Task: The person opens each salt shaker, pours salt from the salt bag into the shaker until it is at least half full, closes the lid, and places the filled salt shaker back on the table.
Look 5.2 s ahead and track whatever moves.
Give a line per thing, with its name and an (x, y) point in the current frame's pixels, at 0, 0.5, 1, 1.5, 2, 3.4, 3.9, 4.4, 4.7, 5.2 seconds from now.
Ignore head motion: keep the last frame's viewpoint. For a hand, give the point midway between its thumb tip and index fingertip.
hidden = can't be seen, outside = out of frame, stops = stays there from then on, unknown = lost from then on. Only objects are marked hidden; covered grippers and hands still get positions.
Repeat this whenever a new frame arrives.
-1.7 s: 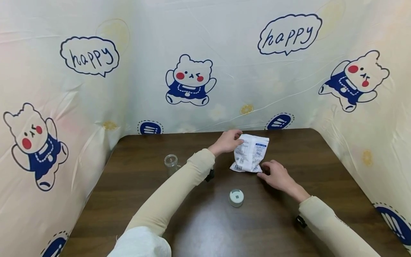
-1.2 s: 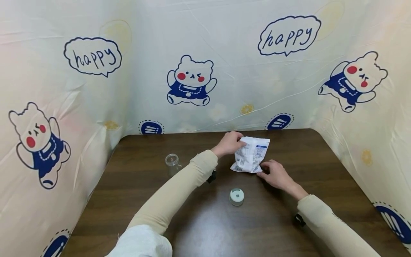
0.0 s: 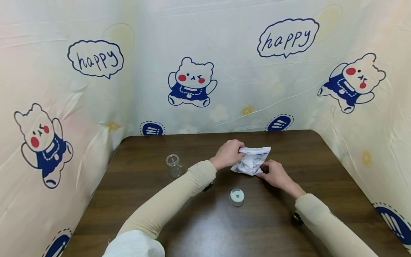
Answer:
white and blue salt bag: (251, 161) (251, 161) (252, 161) (251, 161) (247, 157) (250, 144) (243, 142) (238, 141) (232, 141) (221, 141)
left hand: (240, 153) (243, 152) (244, 152) (243, 151) (240, 146) (242, 131) (231, 129) (223, 130) (217, 130) (203, 132)
right hand: (253, 172) (253, 172) (254, 174) (254, 174) (249, 170) (234, 160) (228, 155) (224, 154) (221, 153) (215, 152)

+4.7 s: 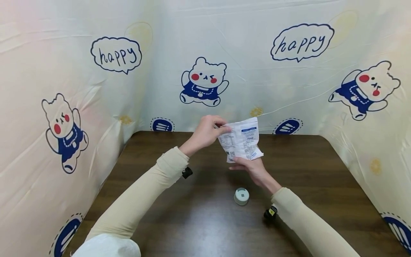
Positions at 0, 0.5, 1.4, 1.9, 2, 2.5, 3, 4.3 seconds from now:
white and blue salt bag: (241, 141) (230, 139) (216, 138) (210, 138) (209, 138) (203, 139) (200, 140) (198, 140)
left hand: (226, 129) (213, 130) (192, 132) (184, 135) (183, 135) (178, 138) (175, 141) (173, 144)
right hand: (229, 152) (223, 151) (211, 148) (206, 148) (205, 148) (201, 148) (199, 148) (199, 145)

